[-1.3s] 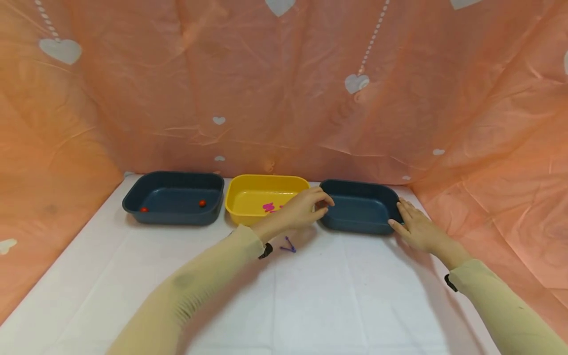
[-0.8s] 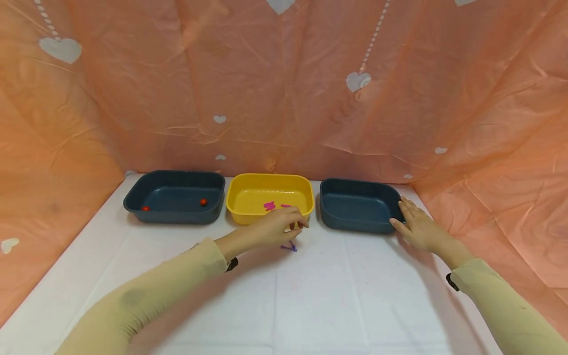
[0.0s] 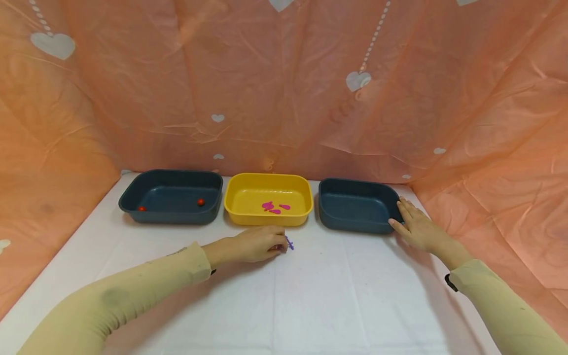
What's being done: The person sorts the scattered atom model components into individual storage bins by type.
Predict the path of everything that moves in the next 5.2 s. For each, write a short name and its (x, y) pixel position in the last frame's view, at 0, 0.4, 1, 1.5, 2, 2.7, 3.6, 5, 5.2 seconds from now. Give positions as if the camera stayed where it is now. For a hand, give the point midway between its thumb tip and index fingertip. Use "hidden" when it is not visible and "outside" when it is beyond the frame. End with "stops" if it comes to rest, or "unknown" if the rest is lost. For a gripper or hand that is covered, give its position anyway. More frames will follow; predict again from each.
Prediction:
small purple bond stick: (286, 247) (286, 243) (289, 246) (289, 245) (301, 233) (328, 209) (344, 199) hidden hidden
left hand: (280, 255) (279, 255) (279, 252) (285, 249) (298, 237) (325, 212) (339, 201) (295, 245) (291, 245)

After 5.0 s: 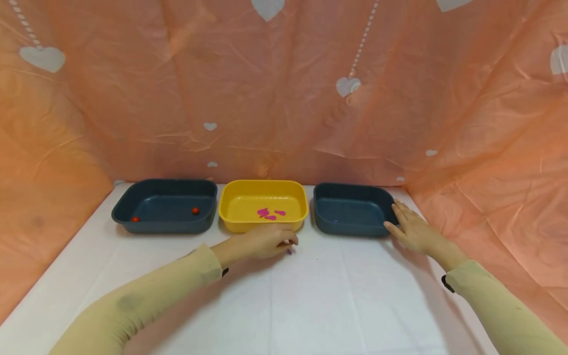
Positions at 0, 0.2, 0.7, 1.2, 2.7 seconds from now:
small purple bond stick: (288, 250) (288, 250) (286, 252) (286, 252) (332, 212)
left hand: (290, 250) (287, 251) (284, 254) (282, 255) (332, 214)

